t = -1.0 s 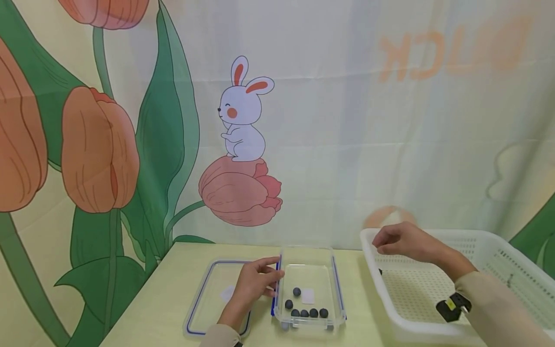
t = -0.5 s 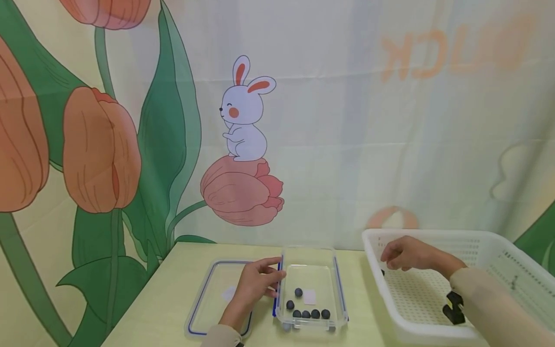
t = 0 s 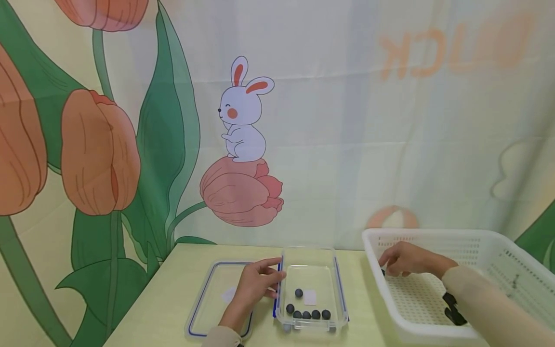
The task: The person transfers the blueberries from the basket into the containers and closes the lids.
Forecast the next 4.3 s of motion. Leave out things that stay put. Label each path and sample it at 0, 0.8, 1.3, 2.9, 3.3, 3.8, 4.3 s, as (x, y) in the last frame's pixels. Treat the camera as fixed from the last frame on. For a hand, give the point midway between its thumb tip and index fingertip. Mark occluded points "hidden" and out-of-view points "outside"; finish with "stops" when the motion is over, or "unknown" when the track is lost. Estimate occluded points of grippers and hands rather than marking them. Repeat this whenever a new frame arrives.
dark blueberry: (383, 272) (384, 265) (381, 239) (321, 286) (316, 305) (316, 313) (317, 314)
left hand: (283, 259) (283, 258) (283, 258) (284, 258) (284, 258) (282, 256) (274, 250)
right hand: (375, 263) (378, 258) (373, 235) (318, 279) (312, 296) (309, 301) (293, 287)

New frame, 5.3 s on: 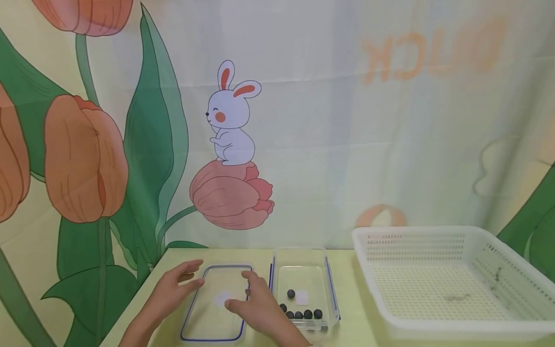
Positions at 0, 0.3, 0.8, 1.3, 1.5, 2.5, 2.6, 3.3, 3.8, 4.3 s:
clear plastic lid with blue seal: (218, 302) (218, 302) (215, 303) (208, 305) (205, 302) (254, 269) (261, 266) (297, 252) (301, 239) (301, 239)
left hand: (211, 263) (202, 267) (197, 281) (192, 281) (188, 277) (227, 251) (234, 248) (265, 236) (267, 236) (271, 237)
right hand: (237, 278) (237, 282) (235, 292) (234, 292) (233, 290) (284, 251) (292, 249) (327, 235) (324, 239) (327, 235)

